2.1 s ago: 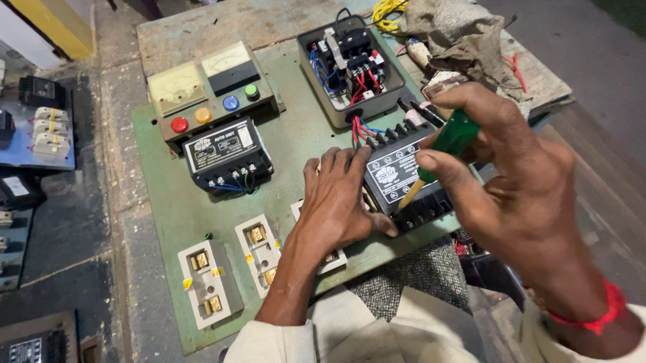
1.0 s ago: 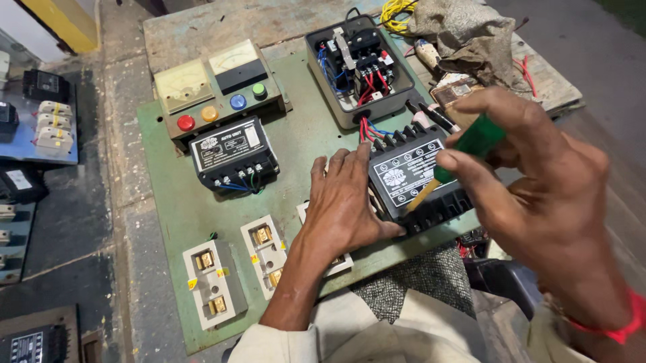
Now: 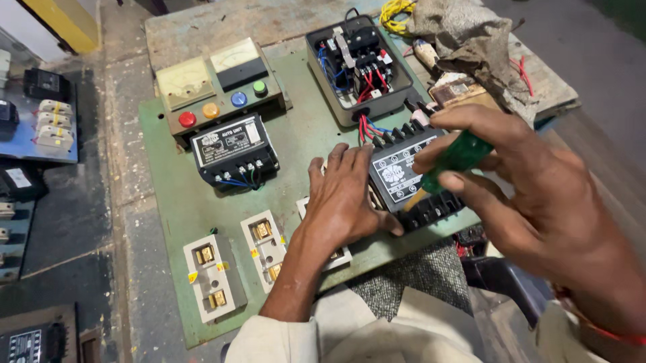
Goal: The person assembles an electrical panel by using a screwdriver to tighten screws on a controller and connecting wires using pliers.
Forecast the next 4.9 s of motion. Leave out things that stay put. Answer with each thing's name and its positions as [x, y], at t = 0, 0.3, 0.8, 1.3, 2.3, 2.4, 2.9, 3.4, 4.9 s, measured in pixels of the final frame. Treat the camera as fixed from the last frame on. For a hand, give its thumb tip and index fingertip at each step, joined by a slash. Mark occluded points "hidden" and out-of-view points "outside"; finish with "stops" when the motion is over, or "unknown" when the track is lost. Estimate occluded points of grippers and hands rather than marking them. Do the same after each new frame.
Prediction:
green-handled screwdriver: [448, 169] [444, 162] [448, 156] [448, 165] [328, 44] [319, 44] [333, 59] [308, 52] [253, 116]
small black Auto Unit module: [234, 150] [234, 150] [234, 150] [234, 150] [201, 98] [197, 96] [197, 115] [212, 126] [227, 146]
left hand: [395, 237]/[365, 147] [397, 238]/[364, 150] [396, 233]/[366, 145] [399, 235]/[364, 147] [234, 154]/[219, 116] [226, 147]/[208, 109] [227, 134]/[189, 109] [208, 126]/[209, 123] [215, 125]/[229, 131]
right hand: [444, 185]/[446, 124] [435, 172]/[439, 120] [433, 159]/[451, 103] [420, 166]/[456, 115] [340, 25]/[338, 18] [332, 29]/[330, 23] [332, 17]/[336, 21] [291, 83]/[290, 79] [270, 127]/[260, 118]

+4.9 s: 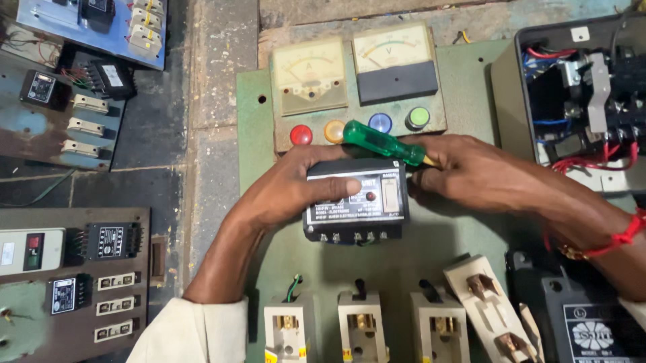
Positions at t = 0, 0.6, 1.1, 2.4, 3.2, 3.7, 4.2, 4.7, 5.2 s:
green-handled screwdriver: [394, 148] [399, 145] [398, 146] [495, 166] [565, 270] [569, 273] [545, 281] [583, 251] outside
left hand: [355, 190]/[362, 179] [358, 189]/[367, 171] [351, 204]/[334, 169] [468, 300]/[491, 277] [553, 353]/[553, 301] [549, 352]/[555, 299] [546, 344]/[536, 295] [556, 355]/[560, 298] [553, 351]/[574, 300]
right hand: [415, 183]/[398, 147] [416, 182]/[399, 159] [415, 181]/[407, 159] [490, 236]/[497, 236] [575, 304]/[574, 294] [577, 308]/[579, 302] [574, 315]/[583, 296] [590, 291]/[597, 295] outside

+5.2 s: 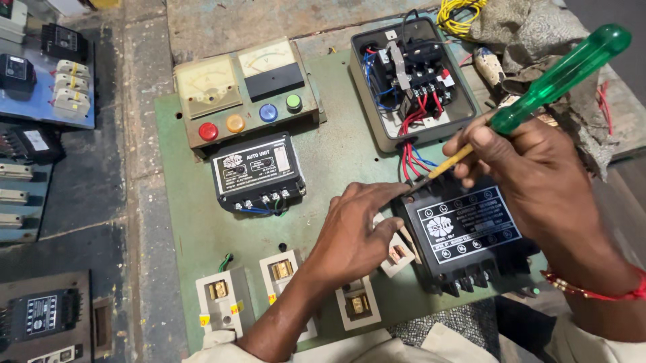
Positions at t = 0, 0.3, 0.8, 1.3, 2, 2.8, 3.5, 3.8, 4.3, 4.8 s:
green-handled screwdriver: [525, 107] [531, 112] [528, 135] [494, 141] [489, 133] [504, 142] [514, 150] [502, 132] [504, 144] [500, 146]
left hand: [397, 224]/[405, 186] [395, 224]/[405, 190] [395, 225]/[410, 199] [398, 226]/[410, 197] [397, 224]/[404, 189] [408, 227]/[406, 195] [418, 251]/[402, 194] [419, 251]/[404, 203] [423, 254]/[409, 190] [437, 299]/[396, 189]
right hand: [482, 130]/[465, 140] [484, 137]/[467, 149] [471, 160]/[458, 166] [444, 183]/[442, 173] [440, 185]/[435, 172] [425, 183]/[424, 177] [433, 193]/[431, 171] [421, 183]/[427, 175] [429, 195]/[426, 174] [432, 185]/[427, 164]

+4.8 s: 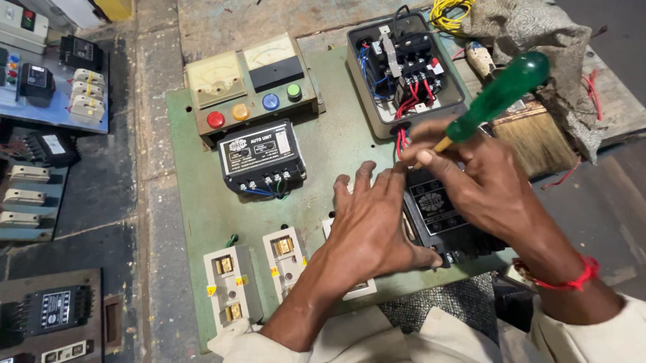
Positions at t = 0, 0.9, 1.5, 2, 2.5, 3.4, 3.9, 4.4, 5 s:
green-handled screwdriver: [479, 113] [473, 116] [484, 113] [463, 114] [459, 119] [474, 126] [471, 123] [476, 118] [463, 122]
left hand: [431, 268]/[392, 168] [430, 268]/[391, 165] [404, 178]/[421, 159] [426, 219]/[394, 164] [427, 235]/[396, 182] [428, 258]/[394, 178] [428, 253]/[392, 180] [427, 263]/[395, 173] [427, 266]/[390, 173]
right hand: [420, 152]/[416, 136] [415, 159]/[418, 149] [423, 155]/[436, 101] [442, 94]/[462, 38] [450, 119]/[460, 41] [455, 110]/[495, 57] [459, 117]/[484, 38] [466, 104]/[505, 57] [457, 119]/[473, 52]

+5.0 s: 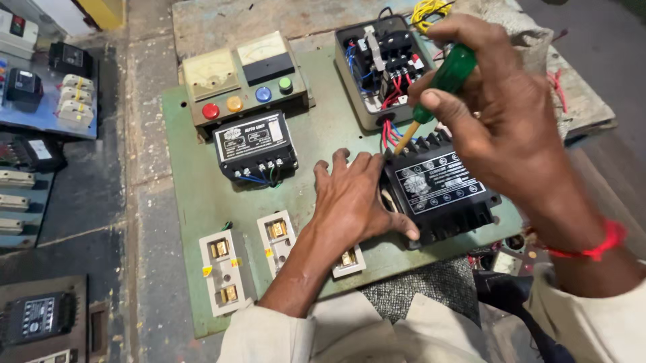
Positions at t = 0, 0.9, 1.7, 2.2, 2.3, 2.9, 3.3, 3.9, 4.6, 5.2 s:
green-handled screwdriver: [436, 96] [542, 193] [485, 202] [467, 200] [478, 201] [498, 210] [502, 220] [518, 219] [525, 218] [468, 241]
left hand: [412, 244]/[377, 161] [409, 251]/[381, 158] [430, 221]/[388, 166] [423, 220]/[389, 157] [425, 225]/[384, 156] [428, 227]/[383, 156] [402, 258]/[412, 176] [416, 260]/[428, 170] [412, 255]/[428, 169] [395, 235]/[433, 163]
right hand: [432, 95]/[441, 34] [555, 186]/[579, 137] [492, 218]/[493, 160] [456, 202]/[475, 169] [467, 198]/[489, 163] [490, 224]/[512, 174] [499, 239]/[515, 176] [500, 204]/[563, 168] [500, 205]/[543, 164] [533, 173]/[510, 214]

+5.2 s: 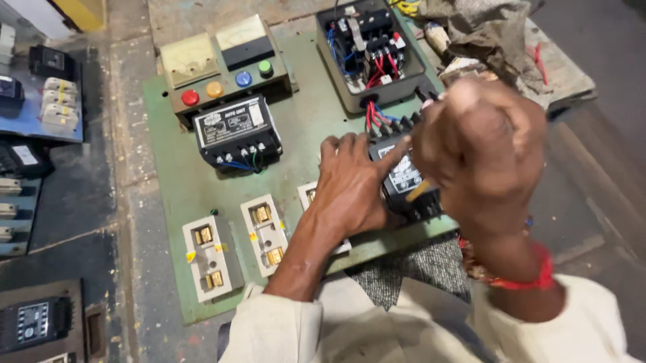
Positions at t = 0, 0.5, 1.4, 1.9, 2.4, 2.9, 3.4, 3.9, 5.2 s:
green-handled screwdriver: [426, 186] [404, 179] [401, 174] [412, 182] [444, 165] [434, 174] [416, 183] [416, 182] [438, 162]
left hand: [377, 208]/[406, 135] [389, 210]/[398, 132] [385, 212]/[394, 134] [386, 216]/[400, 132] [377, 213]/[402, 131] [380, 210]/[404, 132] [396, 225]/[401, 137] [393, 218]/[399, 139] [380, 209]/[404, 132]
right hand: [471, 110]/[463, 159] [448, 104]/[428, 157] [442, 95]/[447, 151] [457, 106]/[452, 154] [470, 121]/[445, 178] [500, 95]/[454, 151] [480, 119]/[451, 160] [438, 112]/[425, 159] [460, 105]/[446, 151]

